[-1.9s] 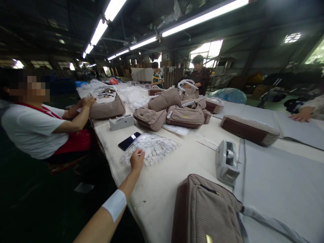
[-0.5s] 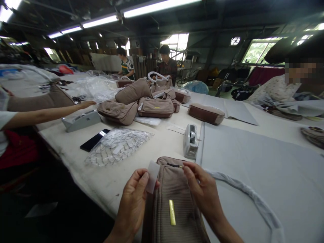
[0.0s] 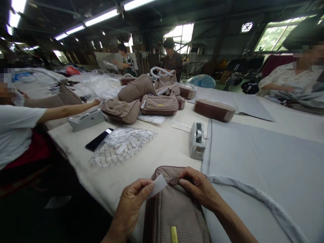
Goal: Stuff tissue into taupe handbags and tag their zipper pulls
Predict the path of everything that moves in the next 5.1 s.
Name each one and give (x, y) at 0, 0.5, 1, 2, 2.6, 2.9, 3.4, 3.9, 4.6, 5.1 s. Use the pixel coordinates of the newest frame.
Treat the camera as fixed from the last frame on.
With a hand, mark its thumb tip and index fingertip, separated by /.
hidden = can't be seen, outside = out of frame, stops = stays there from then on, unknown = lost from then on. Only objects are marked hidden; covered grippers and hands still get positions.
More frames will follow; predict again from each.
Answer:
taupe handbag with wrapped handle: (175, 209) (178, 207) (179, 208) (180, 207) (181, 208) (180, 208) (175, 206) (173, 206) (171, 204) (169, 205)
small white zipper-pull wrapper: (157, 185) (158, 179) (166, 182) (165, 181) (172, 180) (173, 175) (182, 168) (180, 170) (167, 167) (166, 167)
left hand: (154, 186)/(154, 187) (152, 181)/(155, 181) (159, 182)/(163, 182) (159, 180)/(165, 179) (170, 178)/(170, 180) (176, 172)/(174, 173) (181, 169)/(177, 161) (180, 177)/(178, 174) (172, 163)/(168, 167) (171, 172)/(168, 173)
right hand: (180, 180)/(180, 183) (180, 181)/(177, 180) (179, 181)/(178, 180) (180, 183)/(180, 181) (182, 185)/(178, 177) (184, 184)/(181, 167) (182, 175)/(180, 178) (183, 173)/(181, 175) (172, 174)/(171, 177) (174, 173)/(171, 167)

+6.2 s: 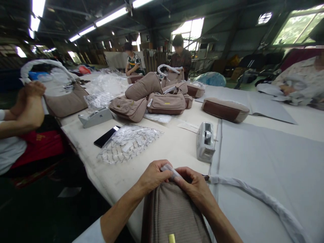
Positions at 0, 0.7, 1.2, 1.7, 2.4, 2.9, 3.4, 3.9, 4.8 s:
taupe handbag with wrapped handle: (175, 211) (174, 212) (174, 215) (175, 216) (177, 218) (177, 196) (176, 195) (175, 198) (169, 215)
small white zipper-pull wrapper: (171, 171) (169, 172) (168, 178) (171, 181) (168, 182) (169, 182) (168, 181) (167, 181) (170, 182)
piece of clear tape: hidden hidden hidden hidden hidden hidden hidden (208, 154) (175, 178)
left hand: (173, 173)/(172, 174) (171, 176)/(172, 175) (169, 179)/(171, 181) (168, 180)/(171, 183) (170, 185)/(172, 187) (168, 181)/(168, 187) (168, 180)/(167, 186) (168, 180)/(166, 187) (163, 185)/(168, 184)
right hand: (175, 177)/(174, 178) (177, 177)/(174, 178) (181, 182)/(175, 180) (175, 181)/(175, 185) (176, 185)/(175, 187) (215, 144)/(216, 147) (212, 146)/(217, 148) (208, 155)/(212, 159) (176, 179)/(183, 184)

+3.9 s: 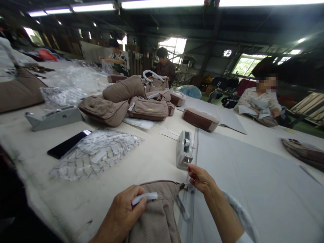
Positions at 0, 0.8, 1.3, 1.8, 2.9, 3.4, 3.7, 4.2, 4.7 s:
taupe handbag with wrapped handle: (153, 217) outside (144, 241) (147, 242) outside outside outside outside outside
small white zipper-pull wrapper: (145, 198) (149, 199) (147, 199) (147, 201) (140, 206) (143, 204) (143, 203) (144, 201) (144, 199)
piece of clear tape: (187, 163) (155, 195) (149, 198) hidden (144, 207) (143, 204) hidden hidden hidden
left hand: (146, 196)/(144, 204) (141, 204)/(146, 203) (140, 207)/(146, 205) (140, 205)/(145, 207) (146, 209)/(139, 213) (145, 202)/(135, 210) (141, 196)/(135, 207) (135, 196)/(135, 209) (139, 194)/(133, 208)
right hand: (187, 164)/(191, 167) (156, 197)/(163, 200) (147, 203)/(154, 206) unknown

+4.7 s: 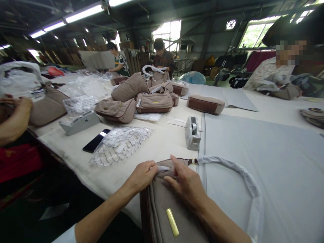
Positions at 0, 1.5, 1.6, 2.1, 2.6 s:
taupe handbag with wrapped handle: (171, 205) (167, 202) (167, 202) (165, 200) (163, 201)
small white zipper-pull wrapper: (163, 168) hidden hidden (159, 169) (155, 167)
left hand: (159, 165)/(156, 175) (166, 166)/(163, 170) (166, 168)/(163, 171) (159, 164)/(158, 168) (158, 166)/(160, 165)
right hand: (169, 174)/(170, 160) (184, 202)/(180, 188) stops

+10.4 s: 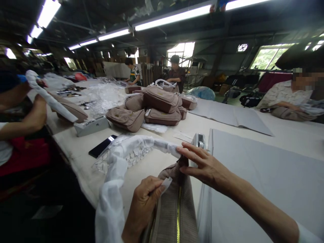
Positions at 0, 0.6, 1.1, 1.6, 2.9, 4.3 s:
taupe handbag with wrapped handle: (175, 209) (177, 212) (177, 216) (176, 212) (173, 209) (175, 209)
small white zipper-pull wrapper: (166, 184) (173, 186) (179, 181) (175, 180) (165, 177) (165, 183)
left hand: (165, 185)/(167, 188) (171, 189)/(174, 189) (181, 181)/(181, 183) (181, 178)/(181, 174) (167, 180)/(168, 176) (169, 182)/(170, 180)
right hand: (188, 167)/(184, 170) (194, 169)/(189, 172) (190, 173)/(184, 175) (184, 170)/(180, 173) (174, 168)/(174, 174) (174, 175)/(171, 176)

